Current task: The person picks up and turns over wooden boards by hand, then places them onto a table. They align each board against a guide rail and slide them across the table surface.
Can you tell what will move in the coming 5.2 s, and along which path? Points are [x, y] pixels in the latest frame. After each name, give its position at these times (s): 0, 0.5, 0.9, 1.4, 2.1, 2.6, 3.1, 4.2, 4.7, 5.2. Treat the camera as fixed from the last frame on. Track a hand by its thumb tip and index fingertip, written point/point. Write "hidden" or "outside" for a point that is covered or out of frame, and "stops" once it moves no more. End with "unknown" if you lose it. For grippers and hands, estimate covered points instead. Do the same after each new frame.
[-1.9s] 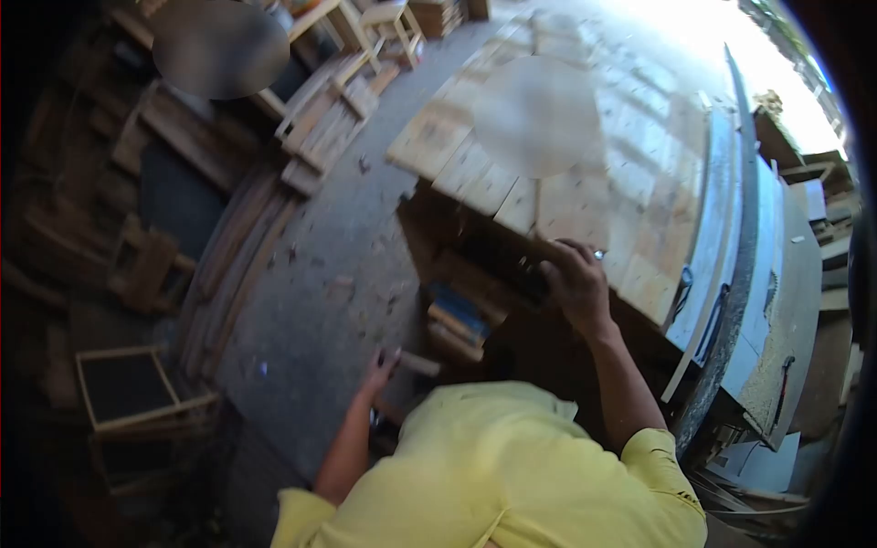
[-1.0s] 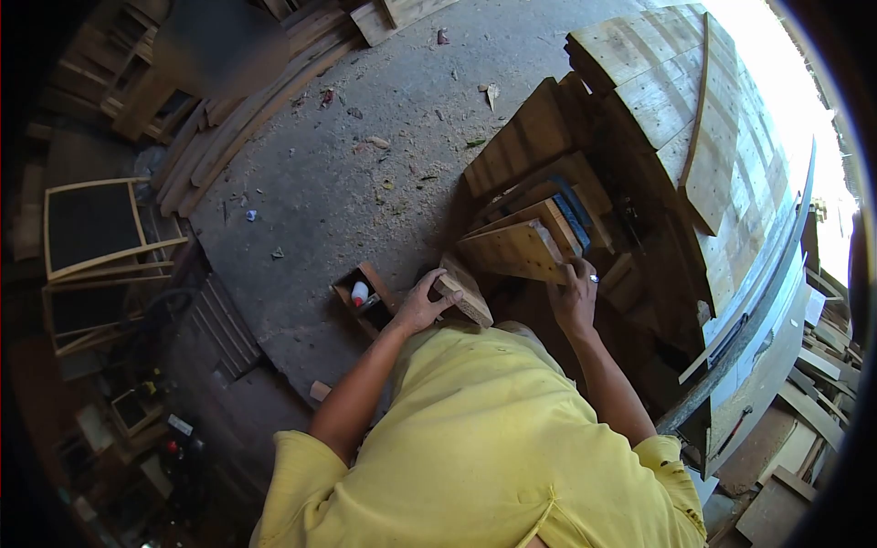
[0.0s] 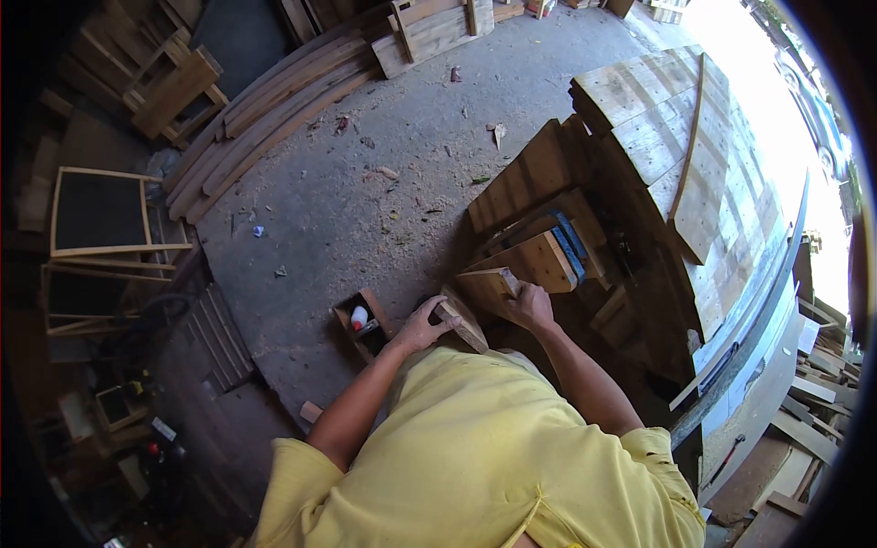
wooden board with nail holes: [489, 290] [496, 287] [496, 282] [479, 298] [469, 320] [472, 320] [475, 321] [459, 317] stops
brown-striped wooden board: [532, 260] [532, 260] [532, 260] [523, 267] [475, 303] stops
board with blue stripes: [565, 251] [565, 251] [565, 251] [565, 251] [553, 253] [512, 288] [512, 267] [412, 148] [340, 196] [336, 189]
left hand: [459, 321]/[444, 298] [464, 315]/[448, 292] [465, 314]/[449, 292] [465, 315]/[445, 274] [468, 303]/[457, 282] [470, 301]/[458, 281] [473, 299]/[461, 278] [365, 162]/[394, 155] [321, 151]/[363, 114] [309, 157]/[354, 123]
right hand: [510, 299]/[514, 292] [515, 300]/[520, 293] [506, 293]/[515, 289] [560, 283]/[568, 265] [569, 281]/[580, 263] [532, 314]/[538, 294] [523, 282]/[533, 274] [598, 305]/[594, 288] [567, 305]/[568, 286] [566, 303]/[565, 284]

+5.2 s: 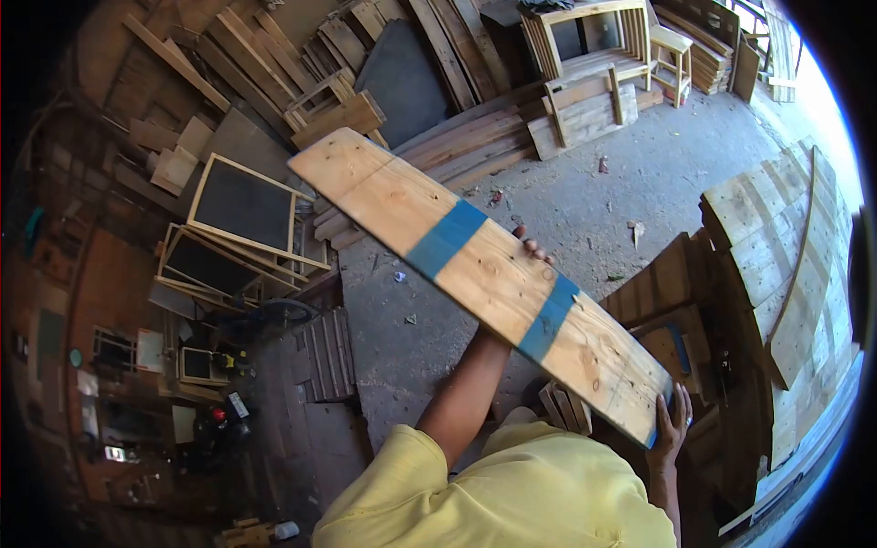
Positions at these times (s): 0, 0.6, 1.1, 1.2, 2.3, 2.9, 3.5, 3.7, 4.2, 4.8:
board with blue stripes: [496, 279] [650, 314] [639, 288] [638, 286] [654, 287] stops
blue-painted board with bare patches: hidden hidden hidden hidden [657, 352] [632, 350] [548, 296] [534, 284] [526, 282] [604, 319]
left hand: [478, 248]/[519, 227] [585, 303]/[590, 311] [569, 391]/[565, 376] [571, 406]/[569, 383] [573, 402]/[571, 377] [571, 357]/[567, 355] [520, 290]/[526, 276] [513, 291]/[516, 272] [507, 295]/[511, 274] [543, 285]/[549, 296]
right hand: [657, 414]/[660, 396] [711, 326]/[706, 331] [658, 259]/[669, 272] [654, 261]/[664, 272] [674, 356]/[682, 345] [632, 351]/[640, 349] [660, 418]/[654, 402] [664, 413]/[662, 387] [670, 412]/[674, 379] [624, 366]/[638, 354]

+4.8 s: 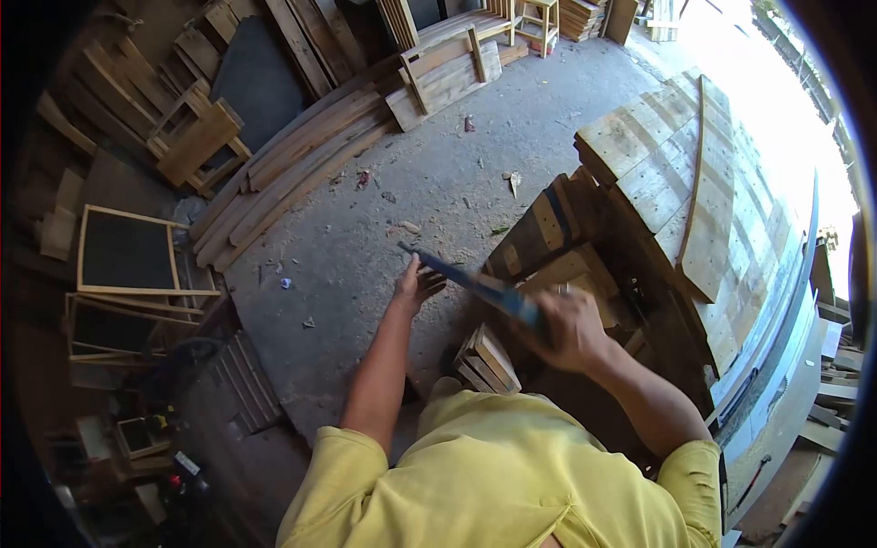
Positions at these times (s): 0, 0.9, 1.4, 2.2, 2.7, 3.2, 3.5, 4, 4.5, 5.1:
blue-painted board with bare patches: [480, 290] [521, 241] [544, 229] stops
pale wide wooden board: [566, 275] [566, 275] [572, 299] [479, 297] [421, 221] [381, 227] [399, 217] [603, 153] [759, 232] [748, 230]
left hand: [419, 258]/[429, 266] [393, 359]/[396, 367] [426, 343]/[424, 346] [414, 266]/[428, 263] [425, 265]/[424, 237] [432, 208]/[448, 218] [484, 197]/[491, 216] [598, 160]/[619, 169] [425, 282]/[428, 288] [433, 326]/[430, 334]
right hand: [521, 329]/[533, 313] [548, 217]/[556, 219] [597, 314]/[612, 299] [588, 377]/[572, 362] [589, 329]/[603, 301] [563, 376]/[578, 353] [577, 348]/[601, 310] [633, 334]/[626, 339] [753, 294]/[743, 305] [744, 282]/[750, 280]

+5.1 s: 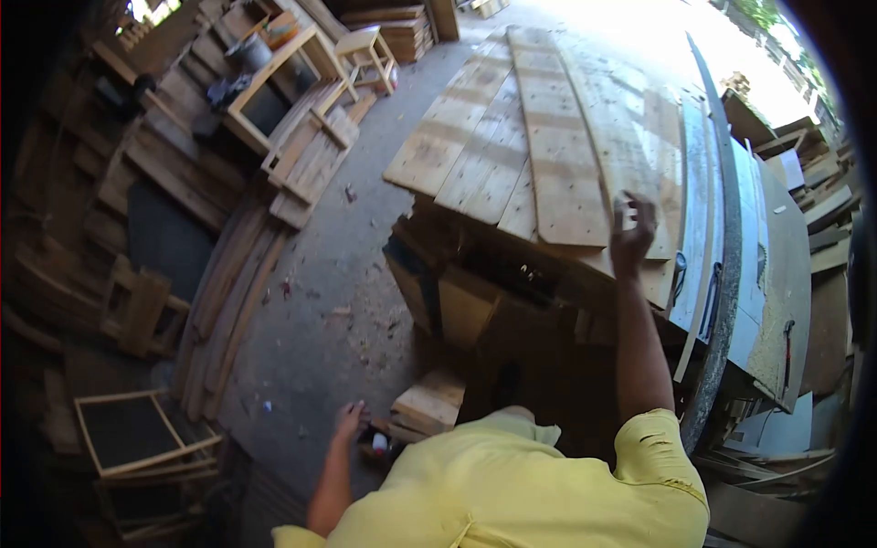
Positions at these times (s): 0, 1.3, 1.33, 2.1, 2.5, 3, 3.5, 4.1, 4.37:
light wooden board with a knot: [466, 308] [358, 321] [344, 319] [267, 369] [243, 370] [325, 209] [483, 126] [469, 153] [469, 153]
left hand: [361, 401]/[365, 407] [275, 352]/[299, 331] [263, 349]/[285, 325] [227, 337]/[235, 335] [219, 332]/[233, 337] [271, 215]/[297, 199] [297, 360]/[309, 361] [317, 395]/[329, 395] [334, 395]/[345, 396]
right hand: [615, 209]/[623, 202] [494, 299]/[488, 291] [501, 302]/[494, 295] [500, 350]/[482, 334] [432, 356]/[432, 331] [439, 319]/[436, 323] [523, 176]/[529, 198] [485, 251]/[495, 245] [455, 296]/[465, 281]

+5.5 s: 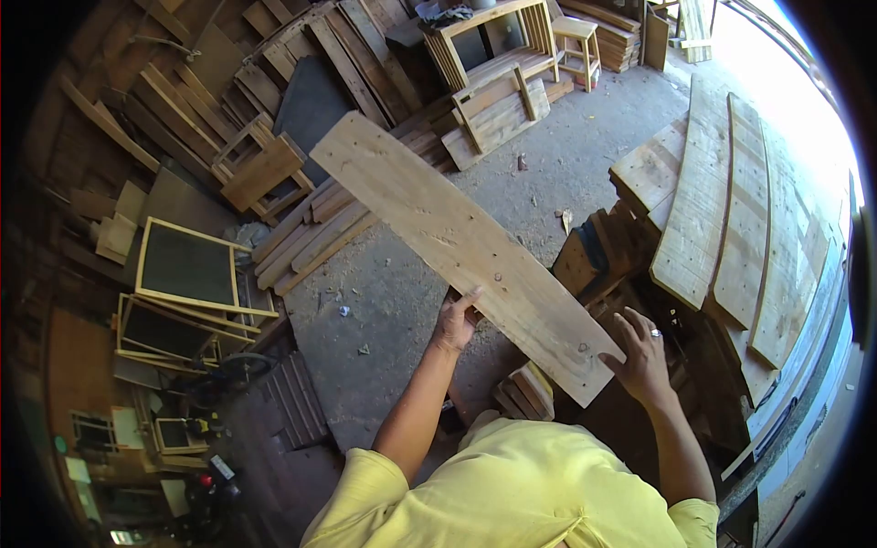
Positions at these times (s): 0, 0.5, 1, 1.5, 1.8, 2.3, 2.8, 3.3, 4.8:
wooden board with dark stains: [508, 401] [508, 401] hidden hidden hidden hidden hidden [520, 401] [524, 413]
brown-striped wooden board: [534, 388] [534, 388] [534, 388] [534, 388] [534, 388] [534, 388] [534, 388] [555, 381] [554, 374]
knotty wooden board with a dark smudge: [466, 251] [526, 180] [669, 196] [744, 218] [778, 192] [768, 195] [752, 253] [820, 268] [794, 259]
left hand: [479, 291]/[475, 270] [563, 255]/[551, 233] [604, 291]/[607, 285] [704, 225]/[720, 241] [698, 146]/[772, 197] [710, 172]/[759, 214] [562, 352]/[551, 316] [542, 387]/[524, 364] [539, 392]/[521, 366]
right hand: [601, 363]/[616, 322] [600, 358]/[608, 321] [696, 281]/[682, 276] [766, 244]/[744, 240] [831, 238]/[790, 202] [784, 257]/[790, 228] [757, 335]/[745, 337] [819, 329]/[813, 344] [570, 392]/[575, 371]

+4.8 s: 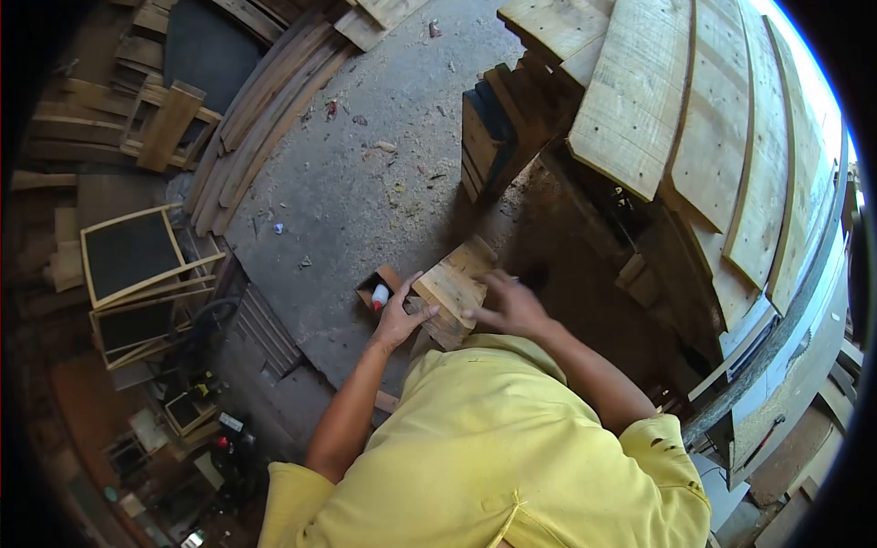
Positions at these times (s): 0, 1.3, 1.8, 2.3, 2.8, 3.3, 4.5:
wooden board with dark stains: [434, 329] [430, 315] [438, 304] [431, 300] [391, 304] [377, 308] [373, 301]
wooden board with nail holes: [444, 315] [435, 296] [446, 293] [463, 257] [482, 245] [490, 245] [476, 235]
brown-striped wooden board: [458, 282] [488, 208] [453, 203] stops
left hand: [439, 308]/[419, 274] [437, 301]/[421, 270] [448, 293]/[430, 261] [431, 290]/[410, 268] [335, 305]/[354, 305] [314, 314]/[330, 317] [315, 300]/[325, 304]
right hand: [473, 309]/[482, 277] [545, 194]/[556, 182] [471, 278]/[481, 242] [499, 270]/[502, 241] [524, 235]/[537, 211] [535, 232]/[553, 216] [510, 211]/[528, 216]

